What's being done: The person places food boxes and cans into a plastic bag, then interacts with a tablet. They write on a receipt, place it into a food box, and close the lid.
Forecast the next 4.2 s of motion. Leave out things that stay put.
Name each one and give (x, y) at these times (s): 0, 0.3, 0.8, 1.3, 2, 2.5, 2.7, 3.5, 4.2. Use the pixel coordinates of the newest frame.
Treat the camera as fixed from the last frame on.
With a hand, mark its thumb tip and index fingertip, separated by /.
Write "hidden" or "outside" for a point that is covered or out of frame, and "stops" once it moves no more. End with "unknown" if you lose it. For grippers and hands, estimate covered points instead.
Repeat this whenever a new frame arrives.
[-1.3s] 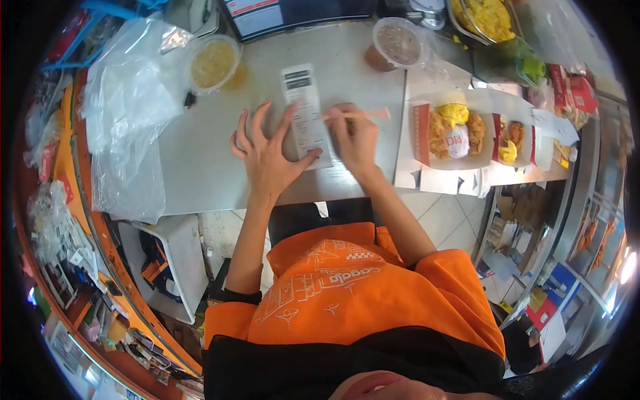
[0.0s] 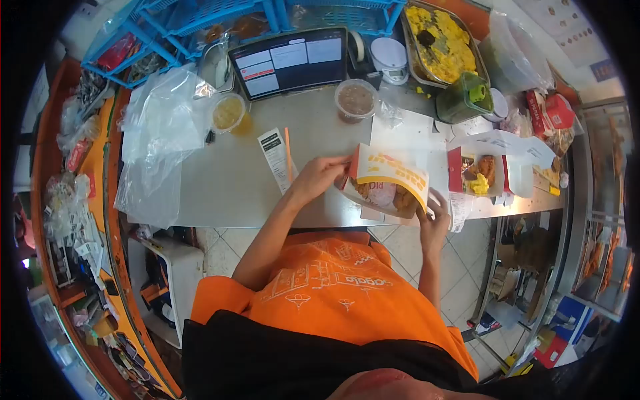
white printed receipt: (278, 161) (278, 161) (278, 161) (278, 161) (278, 161) (278, 161) (278, 161) (278, 161) (309, 102)
small crumpled clear plastic bag: (390, 106) (390, 106) (390, 106) (396, 93) (408, 25) (386, 45) stops
left hand: (349, 167)/(351, 161) (366, 177)/(355, 153) (373, 191)/(396, 182) (377, 212)/(388, 184) (379, 213)/(388, 184) (379, 207)/(387, 178) (381, 203)/(386, 172) (282, 152)/(272, 138) (308, 93)/(308, 75)
right hand: (420, 205)/(423, 190) (408, 199)/(424, 179) (399, 206)/(400, 182) (402, 100)/(406, 97) (412, 39)/(417, 32) (372, 73)/(375, 73) (377, 86)/(382, 84) (411, 123)/(414, 113) (393, 85)/(392, 85)

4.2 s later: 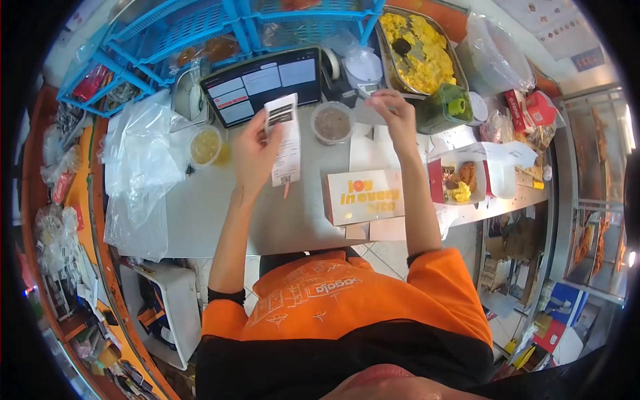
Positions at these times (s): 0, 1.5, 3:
white printed receipt: (284, 139) (389, 193) (367, 206)
left hand: (283, 125)/(282, 106) (397, 190)/(414, 149) (349, 239)/(343, 200)
right hand: (370, 106)/(368, 105) (405, 200)/(402, 193) (350, 86)/(350, 90)

